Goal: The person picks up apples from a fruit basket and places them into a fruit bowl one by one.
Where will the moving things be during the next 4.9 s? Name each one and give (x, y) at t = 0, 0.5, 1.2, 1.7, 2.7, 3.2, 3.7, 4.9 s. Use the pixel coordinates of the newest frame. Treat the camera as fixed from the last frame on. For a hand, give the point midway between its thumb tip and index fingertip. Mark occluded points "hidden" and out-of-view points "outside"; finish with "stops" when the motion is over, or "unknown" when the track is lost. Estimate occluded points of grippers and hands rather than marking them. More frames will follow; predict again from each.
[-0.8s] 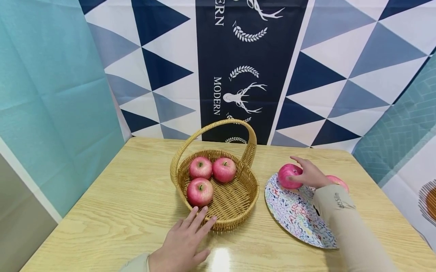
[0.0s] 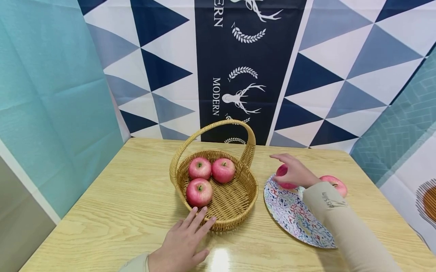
right hand: (279, 167) (268, 169) (251, 171) (235, 174) (214, 170) (201, 170) (200, 176) (203, 193)

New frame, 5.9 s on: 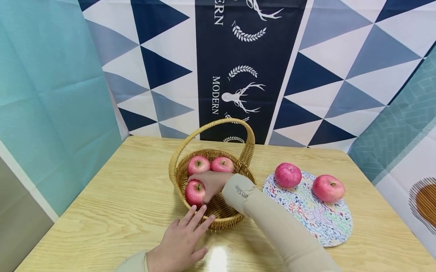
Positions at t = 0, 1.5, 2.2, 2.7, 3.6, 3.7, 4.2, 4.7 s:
red and yellow apple: (197, 193) (213, 182) (224, 180) (232, 186) (249, 184) (252, 183) (266, 184) (279, 185)
right hand: (203, 194) (218, 182) (229, 180) (237, 185) (254, 184) (256, 184) (270, 185) (284, 187)

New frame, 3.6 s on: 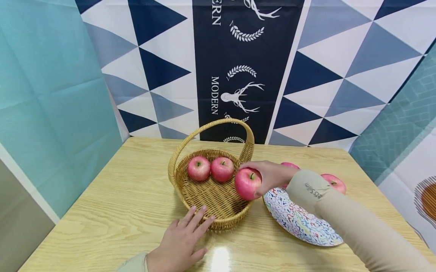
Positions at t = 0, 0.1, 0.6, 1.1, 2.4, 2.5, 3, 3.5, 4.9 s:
red and yellow apple: (249, 184) (251, 183) (265, 184) (278, 184) (293, 190) (291, 191) (288, 192) (289, 189) (283, 195)
right hand: (253, 184) (256, 184) (270, 185) (284, 187) (297, 189) (296, 190) (293, 191) (295, 187) (289, 193)

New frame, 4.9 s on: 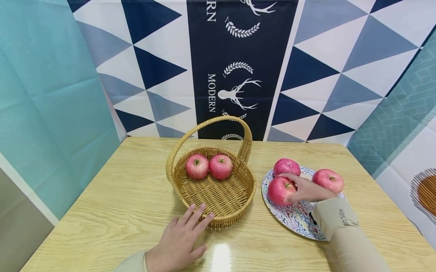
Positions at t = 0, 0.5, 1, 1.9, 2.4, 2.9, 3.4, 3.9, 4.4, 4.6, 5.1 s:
right hand: (288, 189) (287, 188) (284, 189) (284, 186) (280, 173) (272, 166) (255, 162) (236, 160) (223, 152) stops

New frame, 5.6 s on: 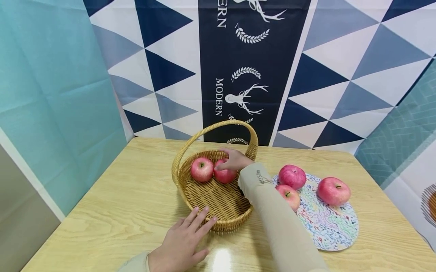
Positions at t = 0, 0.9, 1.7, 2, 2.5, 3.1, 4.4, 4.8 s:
pinkish red apple: (225, 171) (225, 173) (224, 175) (226, 171) (224, 169) (230, 167) (251, 175) (266, 178)
right hand: (223, 159) (225, 170) (227, 176) (227, 172) (227, 170) (233, 168) (255, 178) (269, 181)

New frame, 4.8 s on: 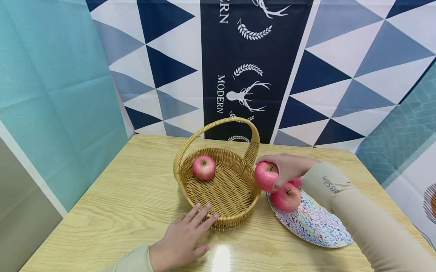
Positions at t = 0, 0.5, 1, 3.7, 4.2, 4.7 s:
pinkish red apple: (268, 176) (279, 180) (304, 186) hidden hidden (347, 216)
right hand: (271, 178) (283, 183) (305, 189) unknown

